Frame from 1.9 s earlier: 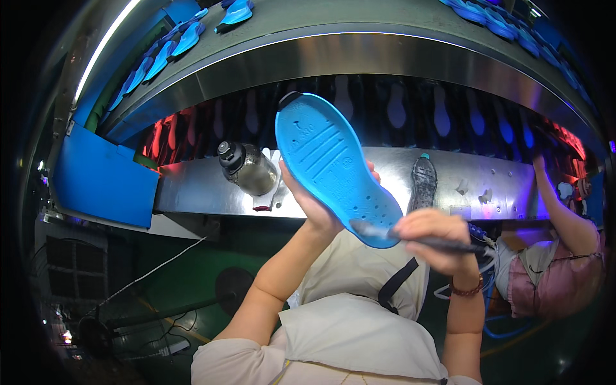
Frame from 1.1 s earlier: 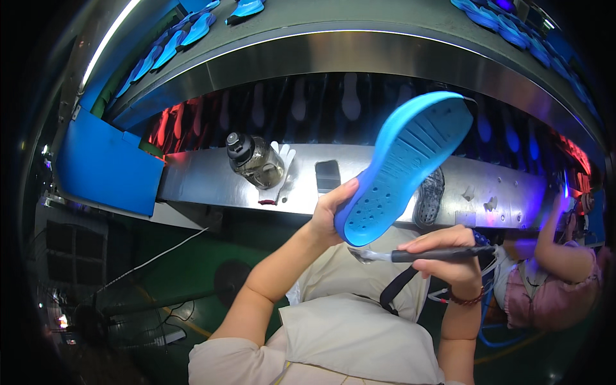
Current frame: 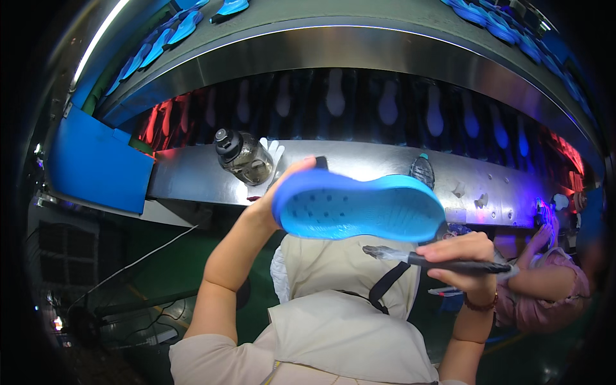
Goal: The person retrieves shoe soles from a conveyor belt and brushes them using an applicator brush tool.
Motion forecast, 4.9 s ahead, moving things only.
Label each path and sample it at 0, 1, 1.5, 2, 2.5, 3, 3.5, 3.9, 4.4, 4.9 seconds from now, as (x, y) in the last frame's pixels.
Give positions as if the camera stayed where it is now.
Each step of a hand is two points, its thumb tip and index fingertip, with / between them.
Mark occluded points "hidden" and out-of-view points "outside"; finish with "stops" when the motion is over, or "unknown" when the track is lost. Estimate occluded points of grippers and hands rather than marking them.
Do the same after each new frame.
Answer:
applicator brush with black handle: (433, 261) (401, 265) (409, 241) (433, 263) (436, 263) (461, 187) (448, 191) (451, 188) (454, 184) (456, 180)
blue shoe sole: (358, 207) (345, 173) (382, 144) (401, 165) (387, 219) (390, 190) outside outside stops
blue shoe sole: hidden hidden hidden hidden hidden hidden outside outside (438, 3) (352, 129)
left hand: (310, 157)/(344, 179) (292, 146)/(360, 144) (334, 160)/(375, 152) (339, 149)/(384, 152) (375, 188)/(381, 205) (360, 172)/(387, 180) (268, 12)/outside outside (448, 18)/(438, 15) (294, 141)/(350, 134)
right hand: (428, 273)/(426, 255) (392, 269)/(387, 258) (406, 250)/(405, 232) (404, 270)/(405, 253) (420, 265)/(410, 257) (453, 185)/(447, 177) (444, 188)/(441, 179) (431, 99)/(464, 72) (430, 99)/(455, 71) (456, 174)/(447, 167)

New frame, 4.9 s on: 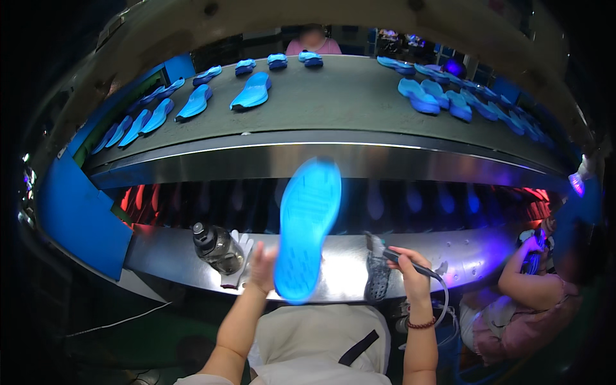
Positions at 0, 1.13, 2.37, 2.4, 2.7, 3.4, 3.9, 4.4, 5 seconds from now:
applicator brush with black handle: (402, 259) (356, 293) (362, 312) (364, 314) (374, 327) (385, 313) (355, 332) (365, 315) (365, 307)
blue shoe sole: (307, 229) (334, 291) (338, 250) (342, 249) (357, 285) (328, 288) (313, 279) (303, 268) (328, 238)
left hand: (258, 243)/(305, 233) (295, 264)/(343, 268) (298, 268)/(329, 258) (302, 268)/(331, 259) (320, 276)/(344, 278) (290, 262)/(315, 272) (280, 255)/(324, 256) (259, 245)/(313, 240) (290, 255)/(322, 243)
right hand: (401, 254)/(393, 249) (349, 299)/(343, 288) (359, 317)/(352, 304) (359, 321)/(351, 309) (367, 339)/(359, 330) (381, 325)/(375, 315) (340, 329)/(335, 323) (355, 321)/(351, 310) (357, 319)/(354, 306)

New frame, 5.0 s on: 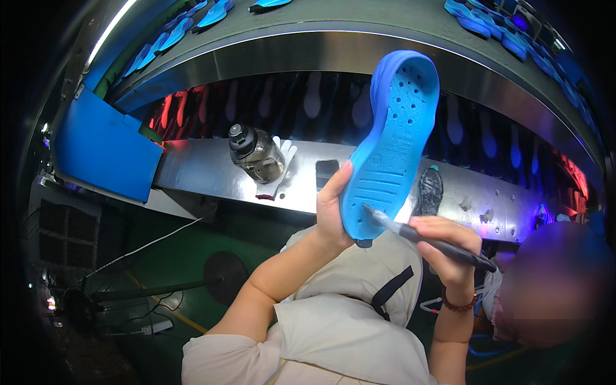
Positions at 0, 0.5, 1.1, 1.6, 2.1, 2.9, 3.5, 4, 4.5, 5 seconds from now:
applicator brush with black handle: (428, 241) (429, 252) (461, 243) (458, 230) (472, 211) (489, 185) (410, 201) (419, 233) (423, 249) (429, 236)
blue shoe sole: (393, 149) (422, 198) (401, 201) (406, 156) outside stops
blue shoe sole: (469, 19) (469, 19) (469, 19) (469, 19) (469, 19) (386, 132) (391, 212) (384, 215) (363, 176) (372, 157)
left hand: (347, 161)/(386, 154) (398, 171)/(413, 190) (393, 180)/(399, 193) (371, 143)/(396, 146) (466, 4)/outside (345, 142)/(392, 146) (358, 186)/(400, 192) (349, 177)/(403, 189) (309, 162)/(383, 158) (322, 148)/(380, 147)
right hand: (415, 254)/(416, 237) (420, 260)/(413, 250) (447, 254)/(440, 240) (456, 233)/(451, 223) (468, 111)/(495, 86) (488, 184)/(485, 174) (397, 196)/(399, 187) (403, 234)/(399, 223) (411, 257)/(410, 243) (426, 247)/(423, 232)

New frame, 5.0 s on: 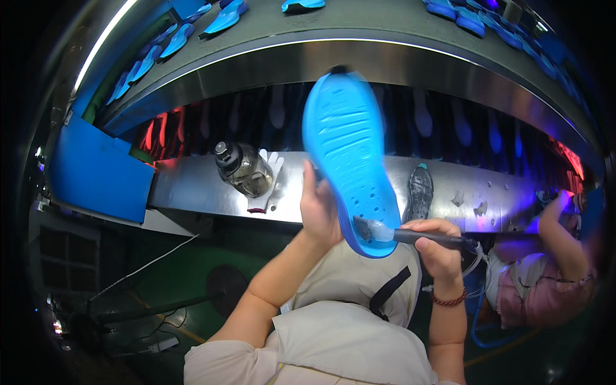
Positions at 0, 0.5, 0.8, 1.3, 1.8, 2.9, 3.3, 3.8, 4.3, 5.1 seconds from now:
applicator brush with black handle: (414, 237) (417, 280) (442, 267) (436, 276) (402, 291) (406, 251) (420, 249) (438, 244) (458, 183) hidden
blue shoe sole: (350, 164) (407, 208) (386, 229) (365, 225) (355, 203) (383, 155) (403, 178) (383, 226) (392, 199) outside
left hand: (299, 161)/(359, 153) (373, 196)/(395, 198) (373, 215)/(387, 221) (334, 193)/(358, 208) (314, 173)/(367, 172) (332, 167)/(371, 160) (356, 163)/(388, 169) (378, 201)/(377, 216) (369, 179)/(394, 191) (457, 23)/outside
right hand: (412, 248)/(408, 234) (409, 292)/(402, 280) (427, 271)/(420, 261) (429, 284)/(428, 270) (389, 290)/(388, 282) (396, 258)/(394, 246) (410, 261)/(411, 245) (424, 254)/(416, 241) (451, 183)/(452, 176) (440, 108)/(471, 82)

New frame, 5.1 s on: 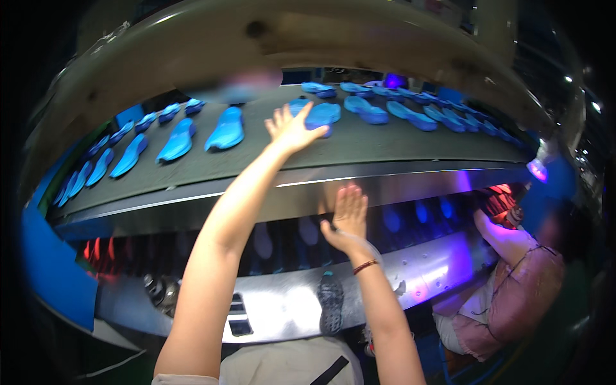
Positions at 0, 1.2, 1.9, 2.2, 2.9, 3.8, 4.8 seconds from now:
applicator brush with black handle: hidden (352, 283) (297, 312) (296, 367) (299, 350) (298, 360) (319, 375)
blue shoe sole: (302, 109) (258, 202) (275, 340) (245, 330) (230, 324) (260, 307) (247, 340)
left hand: (327, 132)/(308, 104) (228, 257)/(245, 237) (247, 321)/(289, 320) (215, 312)/(260, 312) (195, 317)/(248, 304) (230, 318)/(257, 304) (216, 320)/(251, 315)
right hand: (323, 221)/(344, 188) (336, 275)/(337, 271) (286, 317)/(283, 309) (288, 370)/(279, 363) (293, 359)/(283, 351) (291, 367)/(283, 358) (317, 382)/(308, 371)

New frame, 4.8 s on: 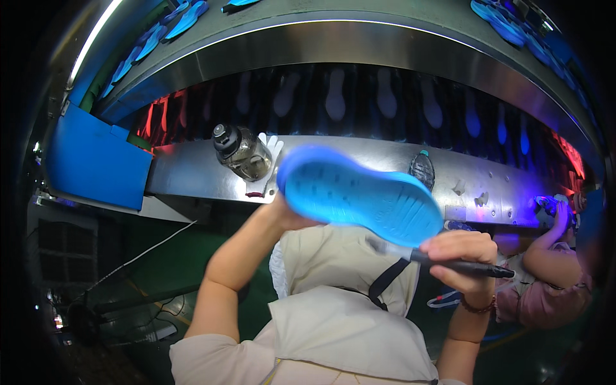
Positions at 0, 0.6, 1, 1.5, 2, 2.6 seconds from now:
applicator brush with black handle: (438, 260) (415, 232) (400, 261) (407, 238) (411, 253) (445, 235)
blue shoe sole: (360, 196) (363, 193) (334, 168) (375, 142) (402, 199) (375, 203)
left hand: (321, 167)/(358, 171) (324, 160)/(379, 162) (285, 140)/(349, 135) (331, 156)/(368, 150) (378, 170)/(394, 188) (360, 187)/(371, 197)
right hand: (429, 269)/(430, 251) (400, 226)/(401, 213) (392, 270)/(388, 259) (397, 244)/(394, 231) (403, 260)/(394, 251) (433, 246)/(425, 228)

